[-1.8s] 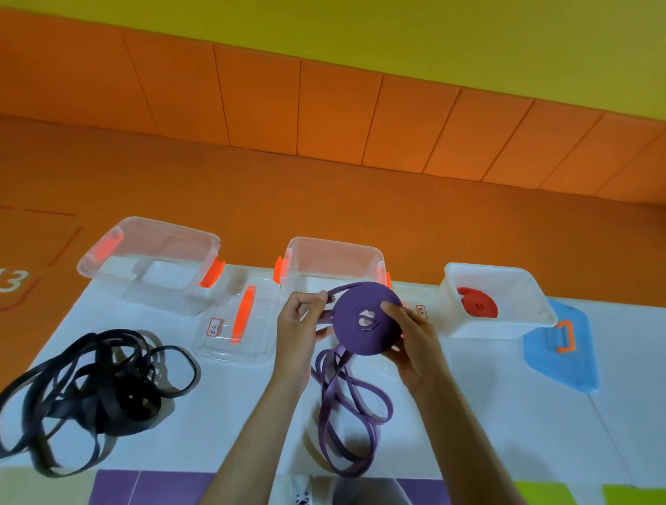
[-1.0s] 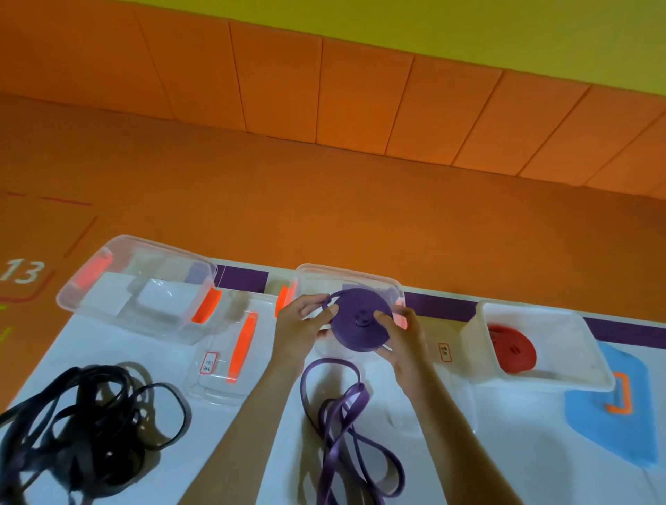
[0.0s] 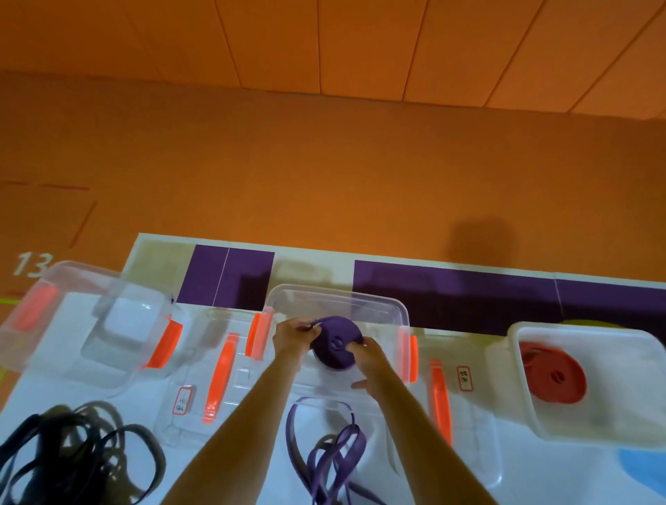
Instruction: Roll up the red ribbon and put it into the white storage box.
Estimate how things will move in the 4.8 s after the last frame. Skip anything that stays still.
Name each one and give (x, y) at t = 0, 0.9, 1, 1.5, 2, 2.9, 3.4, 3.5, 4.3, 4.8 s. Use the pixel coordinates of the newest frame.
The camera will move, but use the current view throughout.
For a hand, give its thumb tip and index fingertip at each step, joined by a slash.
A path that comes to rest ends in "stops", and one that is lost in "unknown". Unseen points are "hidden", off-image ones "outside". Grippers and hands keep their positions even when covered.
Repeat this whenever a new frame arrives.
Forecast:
purple ribbon: (329, 460) (329, 460) (329, 460) (329, 460) (346, 462) (296, 499) (299, 447) (294, 438) (287, 426) (269, 450)
left hand: (319, 330)/(314, 326) (310, 362)/(322, 350) (307, 391)/(316, 381) outside outside outside outside outside outside outside
right hand: (349, 346)/(353, 342) (359, 370)/(349, 357) (364, 405)/(353, 395) outside outside outside outside outside outside (272, 493)/(274, 468)

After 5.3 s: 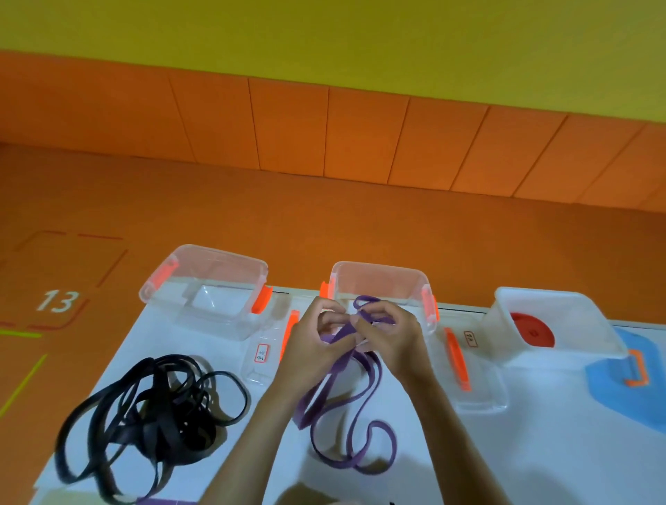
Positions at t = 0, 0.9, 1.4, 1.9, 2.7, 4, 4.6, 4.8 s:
purple ribbon: (343, 370) (338, 362) (339, 364) (341, 361) (337, 327) (362, 307) (363, 313) (371, 314)
left hand: (364, 331)/(346, 311) (342, 325)/(339, 314) (343, 327)/(339, 312) (345, 334)/(348, 315) (337, 314)/(333, 301) (352, 307)/(356, 286) (363, 317)/(363, 305) (369, 319)/(366, 304)
right hand: (353, 317)/(363, 311) (353, 306)/(344, 315) (350, 319)/(342, 319) (355, 323)/(358, 316) (354, 313)/(342, 310) (371, 308)/(371, 297) (380, 310)/(372, 303) (389, 310)/(383, 301)

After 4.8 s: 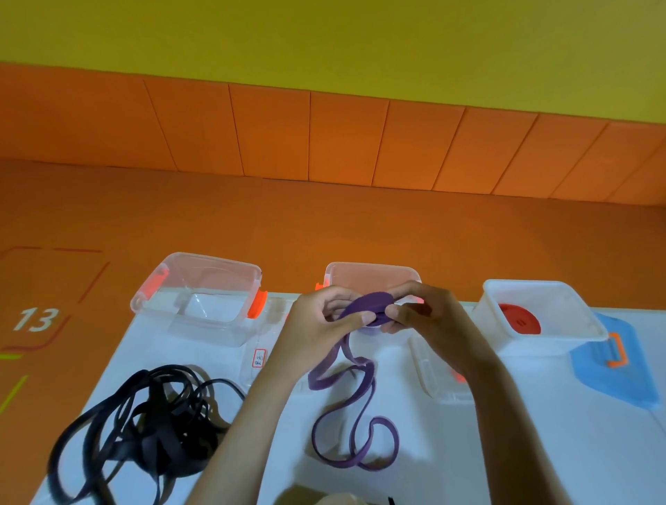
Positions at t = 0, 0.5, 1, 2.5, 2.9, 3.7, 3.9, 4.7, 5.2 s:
purple ribbon: (369, 310) (371, 309) (366, 311) (373, 319) (354, 333) (353, 328) (353, 328) (362, 332) (364, 334)
left hand: (369, 314)/(365, 300) (372, 315)/(371, 296) (371, 319)/(365, 291) (372, 335)/(369, 315) (353, 348)/(353, 325) (357, 342)/(356, 317) (356, 340)/(353, 318) (362, 346)/(355, 334) (359, 344)/(360, 326)
right hand: (388, 304)/(381, 296) (386, 309)/(387, 298) (378, 317)/(380, 308) (380, 322)/(378, 304) (366, 345)/(365, 322) (367, 333)/(367, 313) (368, 337)/(369, 316) (373, 348)/(374, 321) (380, 344)/(376, 313)

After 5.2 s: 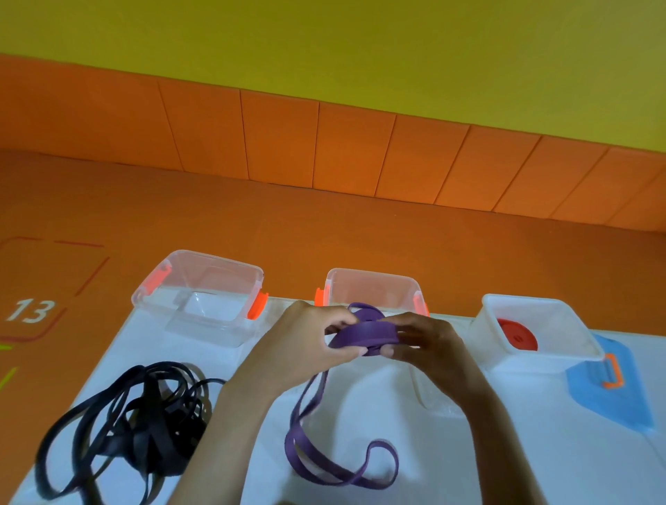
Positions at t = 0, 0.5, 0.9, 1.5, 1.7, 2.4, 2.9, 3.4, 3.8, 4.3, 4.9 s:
purple ribbon: (365, 336) (370, 322) (370, 319) (353, 324) (368, 318) (369, 313) (385, 294) (380, 302) (372, 314) (367, 321) (379, 311)
left hand: (360, 346)/(362, 329) (366, 341)/(365, 318) (364, 336)/(362, 315) (347, 334)/(348, 313) (357, 333)/(356, 314) (358, 329)/(358, 307) (365, 306)/(364, 280) (368, 315)/(370, 292) (364, 326)/(365, 307) (360, 336)/(358, 317) (360, 325)/(360, 304)
right hand: (382, 347)/(379, 316) (383, 329)/(381, 308) (382, 319)/(383, 303) (367, 337)/(367, 314) (385, 323)/(386, 303) (379, 316)/(380, 297) (396, 296)/(388, 288) (399, 306)/(393, 288) (383, 325)/(384, 300) (375, 334)/(375, 307) (403, 312)/(402, 297)

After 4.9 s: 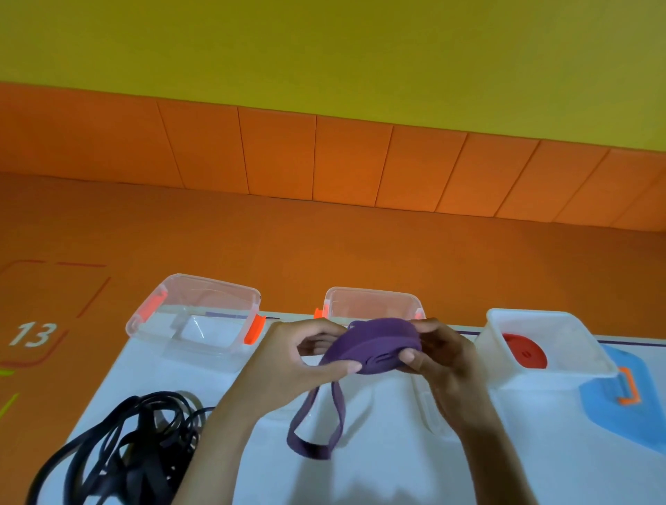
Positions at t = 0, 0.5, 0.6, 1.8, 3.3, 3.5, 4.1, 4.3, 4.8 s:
purple ribbon: (375, 347) (362, 356) (355, 364) (364, 355) (357, 358) (360, 370) (381, 356) (380, 341) (366, 355)
left hand: (355, 362)/(354, 339) (350, 362)/(346, 333) (350, 369)/(350, 341) (347, 355)/(345, 325) (334, 371)/(332, 354) (339, 378)/(337, 359) (350, 345)/(348, 321) (342, 327)/(339, 311) (333, 334)/(333, 319)
right hand: (399, 349)/(399, 330) (386, 365)/(381, 341) (379, 374)/(376, 337) (385, 355)/(381, 340) (388, 347)/(375, 331) (376, 358)/(370, 330) (410, 357)/(404, 335) (408, 347)/(404, 331) (393, 347)/(388, 338)

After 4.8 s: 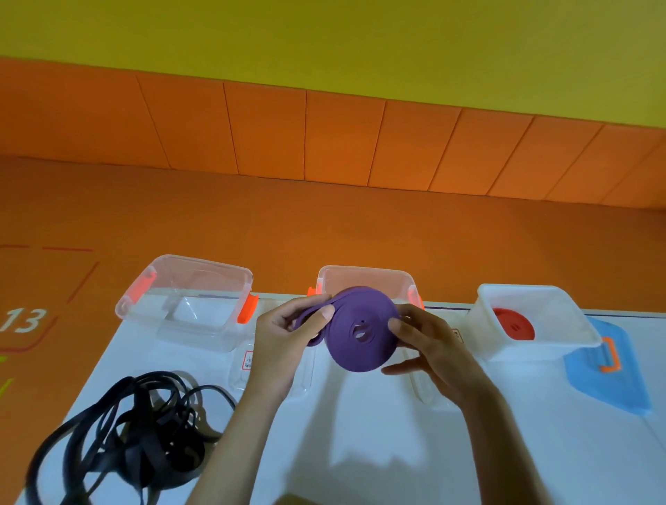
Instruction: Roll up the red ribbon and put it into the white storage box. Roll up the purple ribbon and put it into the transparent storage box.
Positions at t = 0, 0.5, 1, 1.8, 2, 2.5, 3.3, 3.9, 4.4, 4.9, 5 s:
purple ribbon: (360, 329) (384, 328) (394, 330) (371, 306) (369, 310) (367, 315) stops
tangled black ribbons: (133, 434) (133, 434) (133, 434) (133, 434) (133, 434) (133, 434) (133, 434) (157, 438) (170, 438) (159, 430) (161, 428)
left hand: (326, 309)/(326, 295) (346, 302)/(343, 302) (369, 320)/(357, 301) (357, 297)/(350, 293) (356, 302)/(349, 298) (355, 310)/(351, 298) (337, 307)/(335, 299) (145, 423)/(160, 399) (66, 476)/(85, 452) (61, 428)/(66, 416) (79, 433)/(77, 427)
right hand: (387, 321)/(381, 313) (412, 327)/(407, 328) (413, 338)/(412, 336) (390, 307)/(389, 315) (378, 309)/(381, 316) (377, 320)/(379, 325) (372, 315)/(369, 308) (217, 443)/(224, 413) (175, 467)/(177, 459) (160, 390)/(158, 382) (156, 377)/(154, 368)

